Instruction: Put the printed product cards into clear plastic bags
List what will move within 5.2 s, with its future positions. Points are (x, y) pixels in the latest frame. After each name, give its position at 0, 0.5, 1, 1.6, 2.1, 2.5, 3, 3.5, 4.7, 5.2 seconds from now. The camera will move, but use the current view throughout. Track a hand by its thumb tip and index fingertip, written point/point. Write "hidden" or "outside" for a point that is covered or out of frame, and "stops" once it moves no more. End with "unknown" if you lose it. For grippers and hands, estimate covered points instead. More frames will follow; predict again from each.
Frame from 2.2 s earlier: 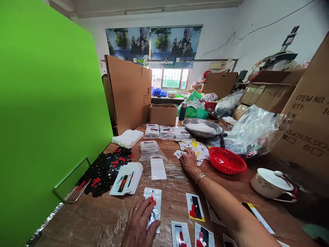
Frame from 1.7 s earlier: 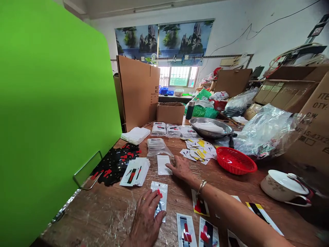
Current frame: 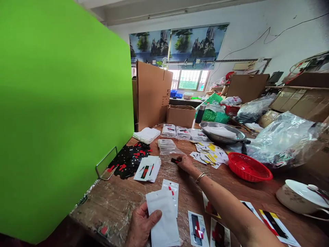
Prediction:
stack of white-backed plastic bags: (162, 218) (163, 221) (162, 220) (161, 230) (152, 234) (144, 224) (139, 219) stops
small black plastic piece: (174, 161) (166, 169) (139, 157) hidden hidden hidden hidden hidden hidden hidden
clear bag with white back: hidden hidden hidden hidden (163, 233) (172, 222) outside outside outside outside
left hand: (160, 211)/(160, 203) (159, 217)/(160, 204) (158, 221)/(162, 206) (158, 219)/(161, 206) (157, 225)/(156, 210) (150, 216)/(149, 205) (174, 244)/(173, 233) outside outside outside
right hand: (176, 164)/(176, 163) (166, 172)/(169, 173) (136, 160)/(137, 159) (166, 207)/(166, 208) (171, 218)/(176, 219) (177, 218)/(182, 221) outside outside outside outside

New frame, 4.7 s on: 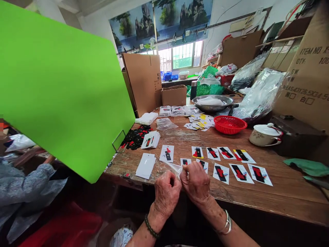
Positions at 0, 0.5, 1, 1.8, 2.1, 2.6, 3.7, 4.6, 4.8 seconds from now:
clear bag with white back: (174, 169) (176, 169) (169, 177) (169, 176) (173, 170) (174, 168) (175, 167) (164, 168) (164, 167)
printed card with black and red piece: (185, 163) (185, 163) (185, 163) (185, 163) (185, 163) (185, 163) (186, 164) (187, 169) (183, 176)
left hand: (174, 178)/(175, 184) (178, 180)/(179, 174) (169, 168)/(171, 163) (172, 168)/(173, 165) (179, 162)/(179, 161) (180, 160)/(180, 160) (182, 160)/(183, 161) (164, 157)/(166, 157) (164, 156)/(167, 157)
right hand: (185, 169)/(182, 175) (184, 170)/(178, 170) (176, 174)/(180, 164) (192, 166)/(188, 163) (192, 159)/(190, 158) (192, 159)/(191, 160) (188, 163)/(185, 162) (188, 167)/(189, 165) (183, 174)/(187, 172)

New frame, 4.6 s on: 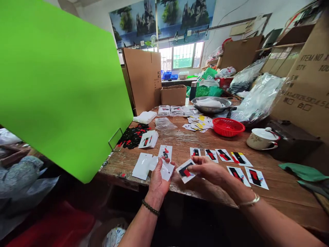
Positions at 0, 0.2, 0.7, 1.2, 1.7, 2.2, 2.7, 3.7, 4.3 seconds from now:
clear bag with white back: (161, 168) (162, 168) (162, 168) (163, 168) (163, 168) (176, 175) (173, 179) (160, 171) (164, 147)
printed card with black and red piece: (186, 171) (182, 177) (178, 177) (174, 173) (171, 171) (174, 174) (170, 181) (161, 174) (165, 148)
left hand: (163, 157)/(164, 157) (163, 156)/(165, 157) (164, 157)/(166, 157) (169, 159)/(169, 158) (167, 159)/(171, 158) (170, 165)/(169, 162) (171, 173)/(168, 175) (161, 161)/(161, 167) (145, 164)/(144, 156)
right hand: (187, 168)/(188, 166) (182, 176)/(185, 173) (179, 175)/(184, 173) (174, 173)/(179, 171) (173, 171)/(176, 169) (177, 175)/(180, 174) (180, 166)/(180, 173) (166, 165)/(169, 167) (168, 149)/(166, 146)

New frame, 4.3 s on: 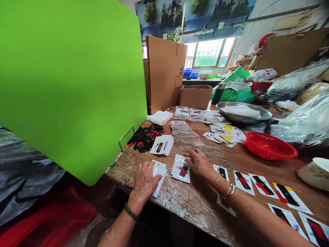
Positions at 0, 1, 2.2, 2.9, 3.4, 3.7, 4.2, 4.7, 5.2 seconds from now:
stack of white-backed plastic bags: (158, 177) (156, 182) (161, 170) (157, 172) stops
clear bag with white back: hidden (164, 174) (194, 189) (211, 191) (209, 191) (209, 187) (204, 186) (188, 192) (202, 179)
left hand: (158, 174)/(156, 164) (159, 171)/(158, 161) (170, 184)/(171, 181) (205, 199)/(201, 196) (193, 196)/(195, 197) (190, 195)/(193, 196) (211, 204)/(208, 197) (193, 180)/(194, 182) (208, 169)/(209, 171)
right hand: (186, 160)/(184, 156) (171, 170)/(172, 173) (206, 195)/(204, 197) (200, 203)/(202, 208) (199, 198)/(200, 206) (207, 201)/(203, 206) (213, 191)/(204, 189) (205, 201)/(198, 188) (227, 169)/(224, 165)

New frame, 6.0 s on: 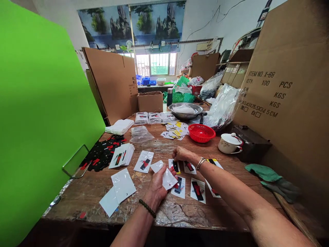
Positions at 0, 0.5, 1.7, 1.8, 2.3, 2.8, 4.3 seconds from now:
clear bag with white back: (164, 175) (164, 175) (162, 174) (155, 173) (137, 186) (134, 193) (144, 194)
yellow-edged printed card: (174, 167) (174, 167) (174, 162) (173, 158) (160, 196) (152, 196) (147, 194)
left hand: (166, 165)/(168, 167) (167, 165)/(168, 167) (164, 165)/(166, 166) (158, 165)/(160, 164) (134, 171)/(139, 172) (132, 177)/(137, 176) (143, 184)/(146, 179)
right hand: (177, 161)/(176, 161) (178, 161)/(178, 162) (172, 163)/(173, 159) (170, 161)/(173, 158) (154, 192)/(159, 192) (150, 192)/(156, 190) (148, 200)/(152, 192)

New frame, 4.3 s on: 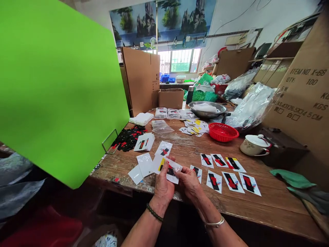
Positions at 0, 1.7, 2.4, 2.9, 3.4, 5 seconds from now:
clear bag with white back: (166, 168) (163, 150) stops
yellow-edged printed card: (169, 169) (162, 151) stops
clear bag with white back: hidden (146, 168) (159, 167) (179, 169) (174, 173) (171, 179)
left hand: (167, 160)/(168, 158) (141, 163)/(141, 156) (157, 160)/(150, 153) (181, 182)/(175, 178) (174, 182)/(173, 182) (168, 183)/(161, 162)
right hand: (171, 171)/(173, 168) (153, 170)/(148, 162) (173, 175)/(165, 172) (178, 182)/(180, 187) (169, 186)/(176, 190) (175, 176)/(176, 180)

